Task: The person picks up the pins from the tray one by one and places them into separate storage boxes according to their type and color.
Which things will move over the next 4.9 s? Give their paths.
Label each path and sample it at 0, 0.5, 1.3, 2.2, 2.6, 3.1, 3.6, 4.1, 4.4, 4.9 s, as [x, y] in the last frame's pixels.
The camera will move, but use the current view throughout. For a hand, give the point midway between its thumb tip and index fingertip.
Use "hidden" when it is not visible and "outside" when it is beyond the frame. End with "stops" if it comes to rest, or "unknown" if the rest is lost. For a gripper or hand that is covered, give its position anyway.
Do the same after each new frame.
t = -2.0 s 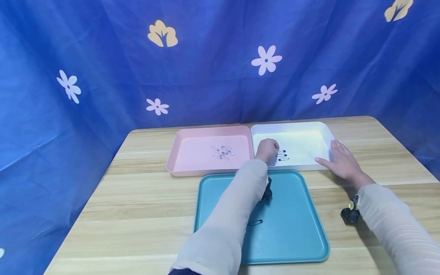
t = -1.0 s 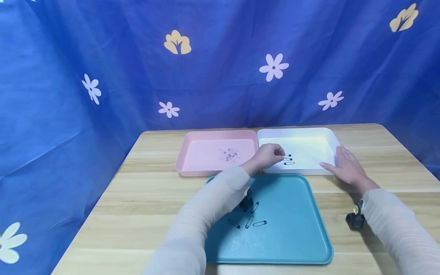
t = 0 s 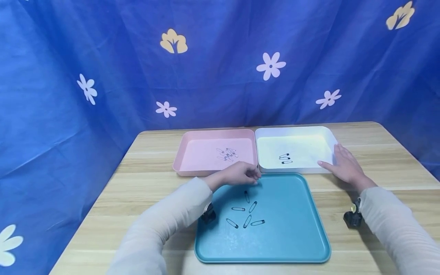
black safety pin: [247, 196] [247, 196] [246, 199] [257, 187] [268, 166] [281, 155] [284, 150] stops
left hand: [247, 182] [237, 190] [234, 198] [243, 187] [253, 166] [264, 155] [267, 150] stops

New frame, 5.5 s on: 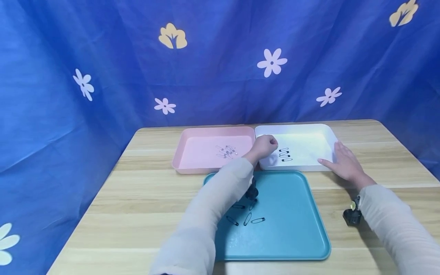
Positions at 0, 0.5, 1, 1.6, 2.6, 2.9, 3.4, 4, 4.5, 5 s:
black safety pin: [239, 206] [239, 206] [239, 206] [239, 206] [239, 208] [239, 207] [239, 209] [248, 197] [259, 182] [272, 164]
left hand: [266, 146] [258, 150] [245, 168] [232, 187] [227, 208] [225, 208] [226, 208] [233, 198] [244, 182] [257, 164]

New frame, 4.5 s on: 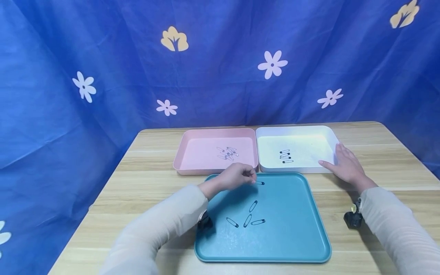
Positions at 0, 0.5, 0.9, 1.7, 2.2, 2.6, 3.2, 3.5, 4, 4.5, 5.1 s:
black safety pin: [259, 183] [272, 164] [285, 156] [296, 155] [297, 158] stops
left hand: [244, 183] [257, 165] [269, 156] [281, 156] [283, 157] [286, 157] [286, 156] [284, 153] [276, 152] [269, 158] [253, 172]

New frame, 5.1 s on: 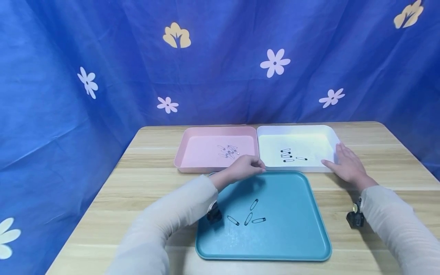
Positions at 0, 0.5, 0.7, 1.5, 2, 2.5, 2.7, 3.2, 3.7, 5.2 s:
black safety pin: [233, 220] [233, 220] [233, 220] [234, 221] [233, 223] [235, 216] [240, 203] [261, 180] [287, 162] [299, 155]
left hand: [254, 171] [238, 188] [232, 197] [221, 221] [218, 223] [220, 215] [224, 203] [246, 179] [271, 163] [285, 153]

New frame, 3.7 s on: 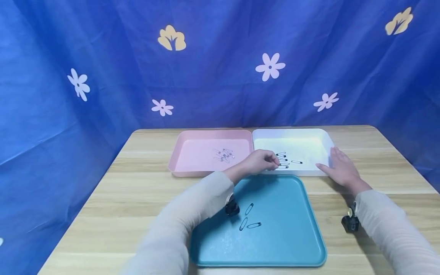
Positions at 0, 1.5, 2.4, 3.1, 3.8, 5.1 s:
black safety pin: [283, 166] [295, 158] stops
left hand: [267, 166] [280, 156] [277, 155] [265, 164] [250, 179] [238, 212]

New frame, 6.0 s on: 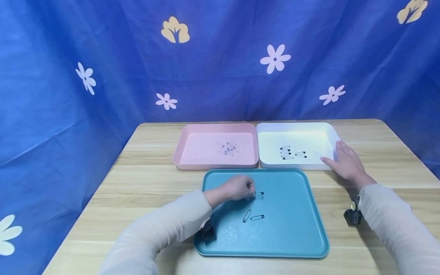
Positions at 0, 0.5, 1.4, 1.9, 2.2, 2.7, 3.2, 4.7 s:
black safety pin: [258, 193] [271, 171] [292, 149] [296, 149] [297, 149] [300, 150] stops
left hand: [242, 195] [255, 173] [278, 150] [282, 150] [283, 150] [285, 149] [282, 147] [243, 179]

